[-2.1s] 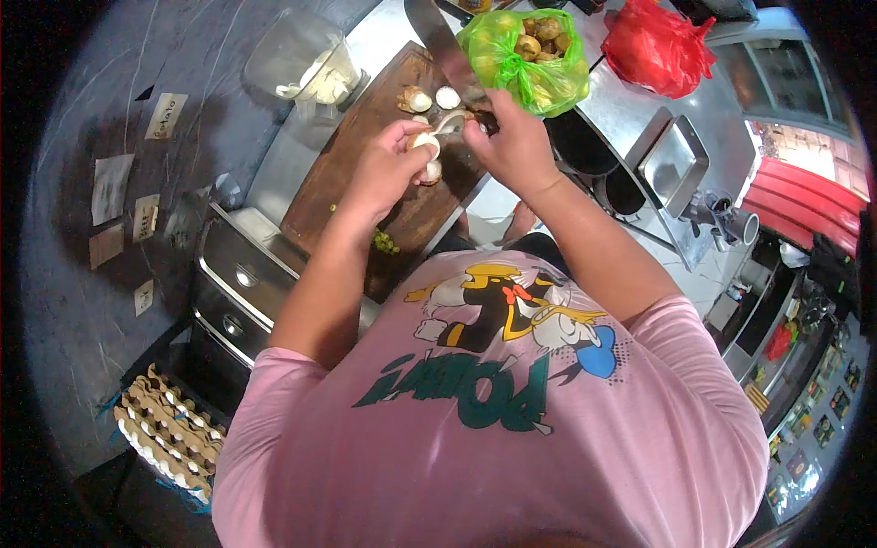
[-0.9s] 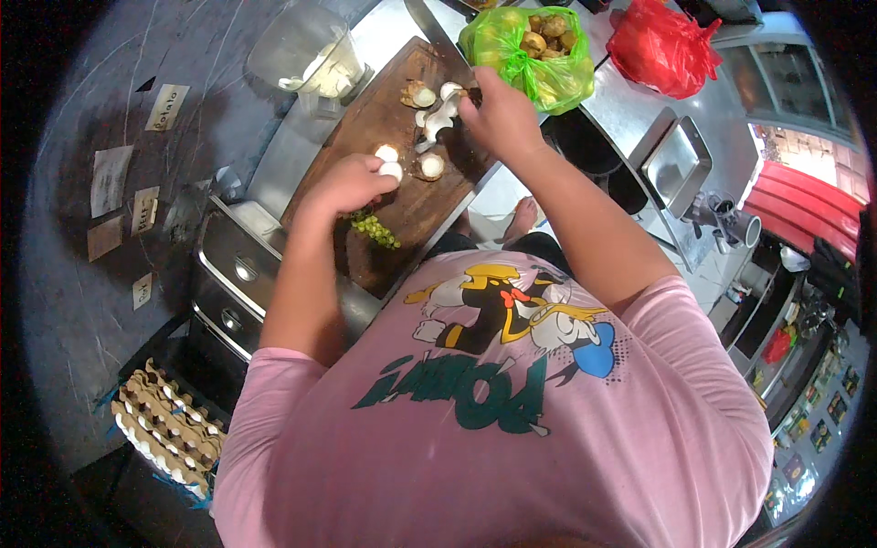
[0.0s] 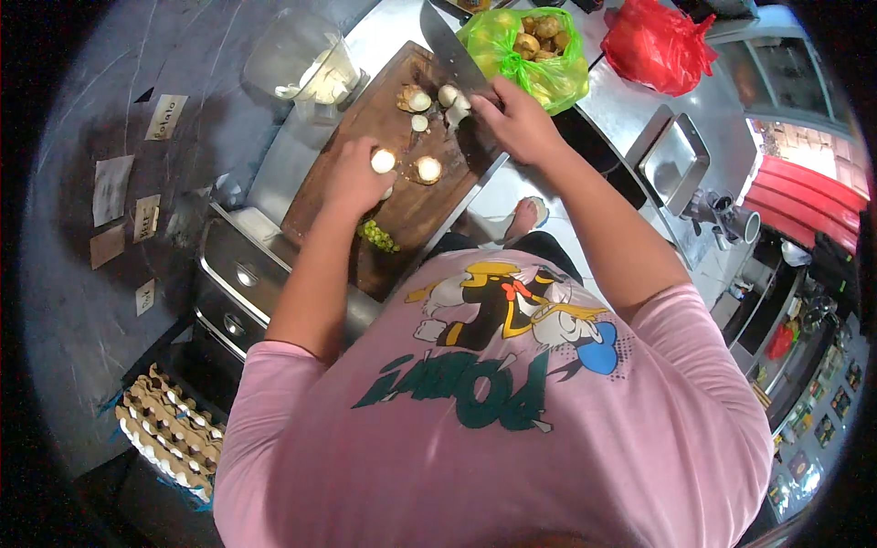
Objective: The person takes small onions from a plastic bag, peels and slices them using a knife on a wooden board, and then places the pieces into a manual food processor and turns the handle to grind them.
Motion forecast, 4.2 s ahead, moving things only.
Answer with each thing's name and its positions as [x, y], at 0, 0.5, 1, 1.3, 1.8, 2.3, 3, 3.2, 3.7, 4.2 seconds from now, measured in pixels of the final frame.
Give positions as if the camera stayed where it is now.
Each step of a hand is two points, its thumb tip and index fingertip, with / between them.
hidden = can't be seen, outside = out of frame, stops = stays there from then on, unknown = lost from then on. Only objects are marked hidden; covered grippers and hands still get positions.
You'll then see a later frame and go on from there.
large kitchen knife: [456, 62] [440, 110] [458, 74] [446, 83] [476, 53] [473, 46] [476, 45] [478, 43] [485, 41] [491, 38]
small white onion: [382, 160] [424, 140] [447, 131] [451, 147] [461, 134] [460, 150] [462, 146] [463, 143] [463, 145] [469, 133]
left hand: [389, 169]/[374, 147] [422, 147]/[430, 127] [449, 142]/[455, 120] [454, 161]/[453, 133] [468, 157]/[470, 116] [465, 179]/[470, 132] [463, 177]/[468, 132] [466, 174]/[470, 129] [460, 177]/[467, 122] [465, 142]/[471, 110]
right hand: [474, 100]/[486, 93] [485, 166]/[497, 161] [494, 147]/[511, 144] [495, 152]/[514, 148] [511, 142]/[525, 133] [500, 156]/[516, 117] [492, 154]/[509, 106] [491, 150]/[509, 102] [499, 138]/[512, 94] [494, 129]/[516, 90]

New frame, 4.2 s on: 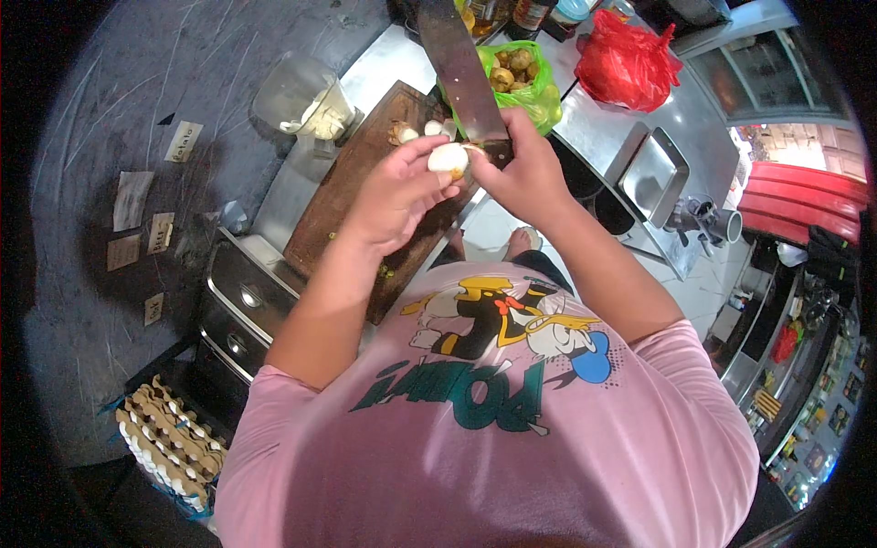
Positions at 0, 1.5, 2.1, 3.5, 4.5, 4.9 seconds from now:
large kitchen knife: [462, 74] [412, 92] [416, 81] [432, 132] [449, 104] [471, 91]
small white onion: [448, 160] [422, 213] [369, 188] hidden hidden hidden
small white onion: [417, 200] [417, 200] [417, 200] [434, 185] [429, 169] [428, 172]
left hand: [444, 168]/[449, 141] [422, 215]/[426, 207] [374, 186]/[369, 196] [438, 207]/[438, 169] [435, 198]/[420, 147] [434, 204]/[426, 145]
right hand: [469, 156]/[487, 119] [435, 149]/[445, 118] [415, 120]/[442, 97] [467, 189]/[481, 184] [471, 174]/[474, 158] [469, 167]/[478, 135]

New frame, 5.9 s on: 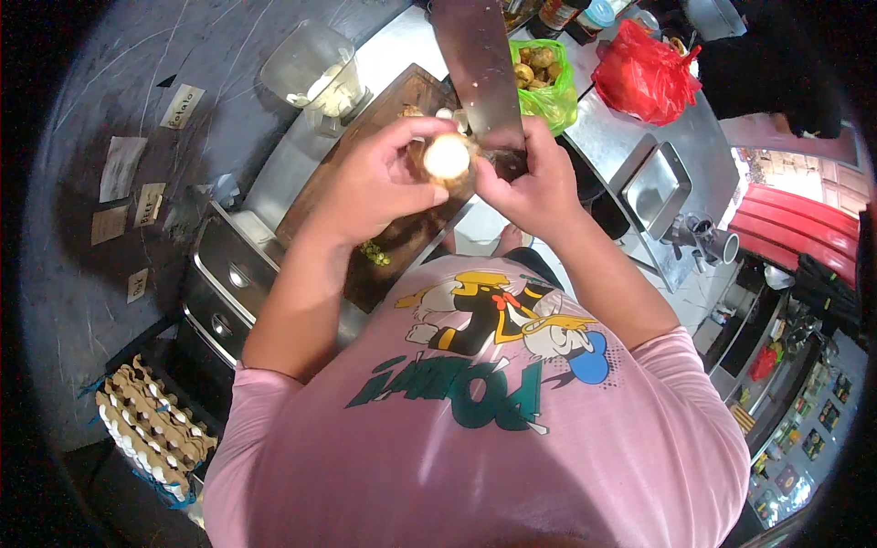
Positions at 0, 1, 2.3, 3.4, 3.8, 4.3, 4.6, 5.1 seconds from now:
large kitchen knife: [480, 75] [457, 67] [439, 129] [406, 154] [393, 152] [393, 152] hidden hidden
small white onion: hidden hidden hidden hidden hidden hidden [578, 208] [657, 207]
small white onion: hidden [362, 170] [362, 170] [364, 173] [355, 181] [412, 166] [535, 184] [674, 222]
small white onion: [447, 159] [439, 154] [407, 189] [410, 187] [439, 188] [478, 190] [612, 220] [651, 223]
grey plastic food pusher: [722, 245] [722, 245] [722, 245] [722, 245] [722, 245] [722, 245] [722, 245] [741, 250]
left hand: [447, 186]/[453, 126] [446, 166]/[453, 155] [403, 179]/[401, 200] [375, 187]/[362, 172] [364, 181]/[349, 171] [394, 167]/[390, 154] [598, 186]/[605, 189] [662, 198]/[663, 203]
right hand: [473, 168]/[494, 124] [470, 156]/[487, 115] [454, 172]/[461, 151] [440, 182]/[443, 167] [406, 203]/[400, 189] [473, 206]/[474, 177] [625, 243]/[636, 214] [699, 252]/[720, 227]

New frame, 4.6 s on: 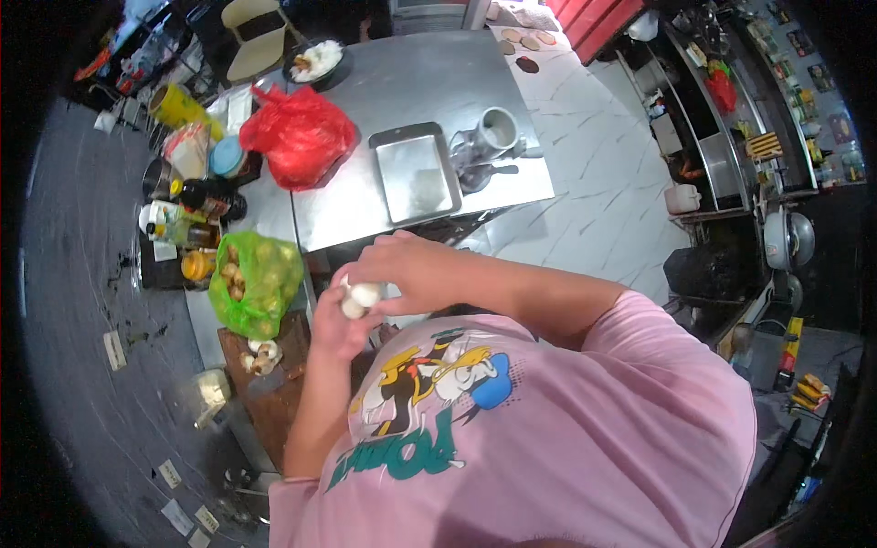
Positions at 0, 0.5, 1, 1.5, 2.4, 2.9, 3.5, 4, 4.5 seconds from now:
small white onion: [352, 307] [409, 205] [432, 128] [462, 140] hidden hidden hidden hidden hidden
small white onion: [285, 364] [364, 258] [499, 114] [530, 118] hidden hidden hidden hidden hidden
small white onion: [366, 293] [417, 225] [448, 138] [484, 129] hidden hidden hidden hidden hidden
grey plastic food pusher: [496, 132] [517, 106] [539, 79] [557, 100] [489, 132] [492, 132] [481, 142] stops
grey food processor crank handle: [504, 170] [504, 170] [504, 170] [504, 170] hidden hidden [502, 176] [509, 212] [491, 105]
left hand: [339, 281]/[355, 264] [397, 200]/[411, 191] [452, 121]/[435, 114] [485, 132]/[469, 116] [414, 167]/[405, 149] [505, 150]/[479, 101] [489, 161]/[479, 99] [482, 153]/[471, 114] [482, 153]/[469, 117]
right hand: [380, 306]/[358, 279] [476, 183]/[459, 138] [540, 100]/[530, 55] [561, 111]/[553, 72] [499, 153]/[477, 106] [513, 158]/[490, 97] [509, 175]/[506, 163] [530, 206]/[523, 193] [513, 105]/[507, 98]

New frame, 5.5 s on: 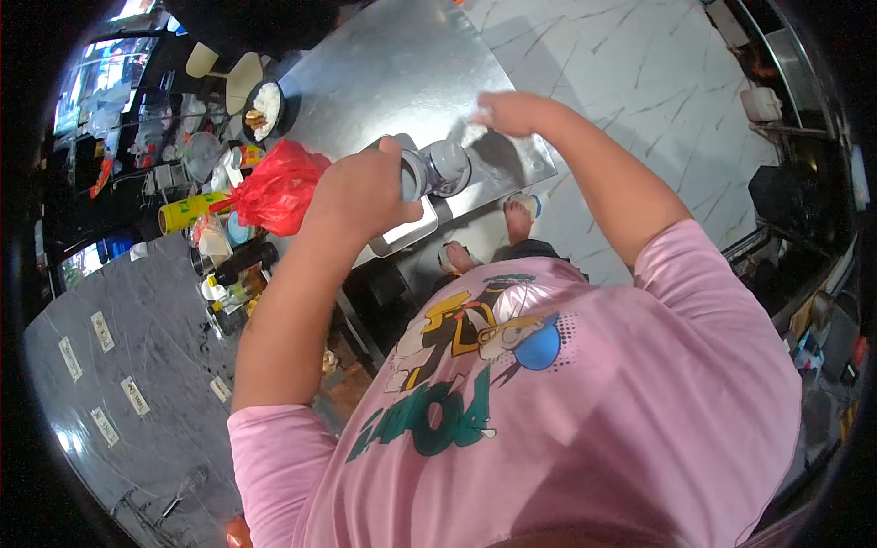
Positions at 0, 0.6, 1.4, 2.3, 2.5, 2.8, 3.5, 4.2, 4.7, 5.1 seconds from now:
grey plastic food pusher: [410, 175] [405, 180] [405, 181] [390, 183] [368, 186] [376, 165] [392, 175] [414, 175] stops
grey food processor crank handle: [477, 121] [432, 99] [443, 146] [497, 153] hidden hidden hidden [504, 160] [468, 171] [495, 149]
left hand: [407, 205]/[381, 161] [407, 204]/[382, 149] [411, 204]/[385, 149] [397, 209]/[372, 156] [382, 215]/[358, 160] [393, 203]/[368, 141] [374, 205]/[356, 148] [424, 194]/[397, 153] stops
right hand: [468, 121]/[477, 106] [429, 120]/[435, 100] [444, 167]/[449, 148] [492, 160]/[488, 138] [420, 189]/[385, 161] [412, 181]/[399, 167] [425, 185]/[413, 173] [506, 171]/[508, 153] [474, 187]/[473, 166] [496, 157]/[497, 144]

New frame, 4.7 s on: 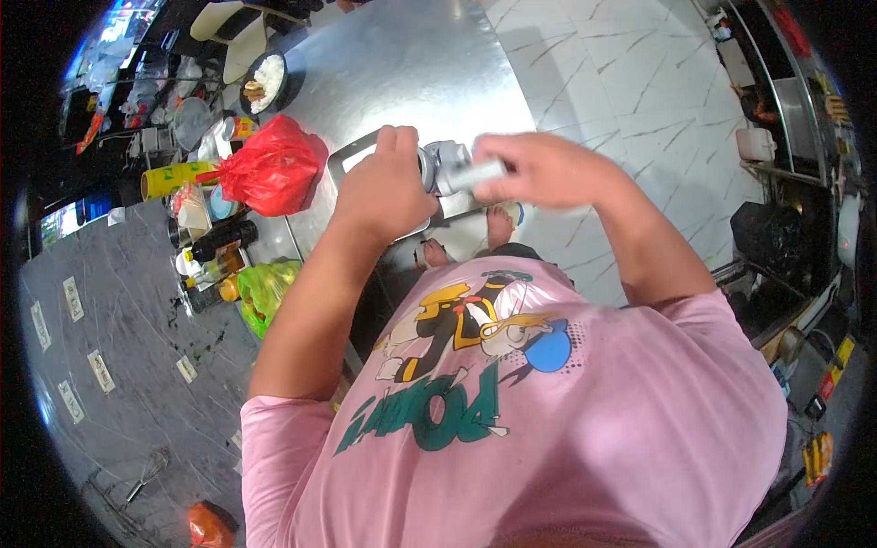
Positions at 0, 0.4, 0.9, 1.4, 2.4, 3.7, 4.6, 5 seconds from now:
grey food processor crank handle: [480, 173] [501, 153] [456, 85] [474, 186] [443, 88] [461, 89] [502, 168] [458, 98]
left hand: [423, 191]/[408, 138] [428, 188]/[409, 140] [428, 185]/[408, 135] [427, 184]/[407, 135] [428, 183]/[404, 140] [437, 186]/[422, 150] [440, 182]/[424, 142] [436, 184]/[417, 147]
right hand: [485, 190]/[485, 168] [502, 161]/[504, 148] [456, 107]/[457, 90] [475, 205]/[488, 191] [442, 111]/[449, 93] [464, 107]/[473, 98] [496, 179]/[504, 176] [452, 119]/[459, 102]

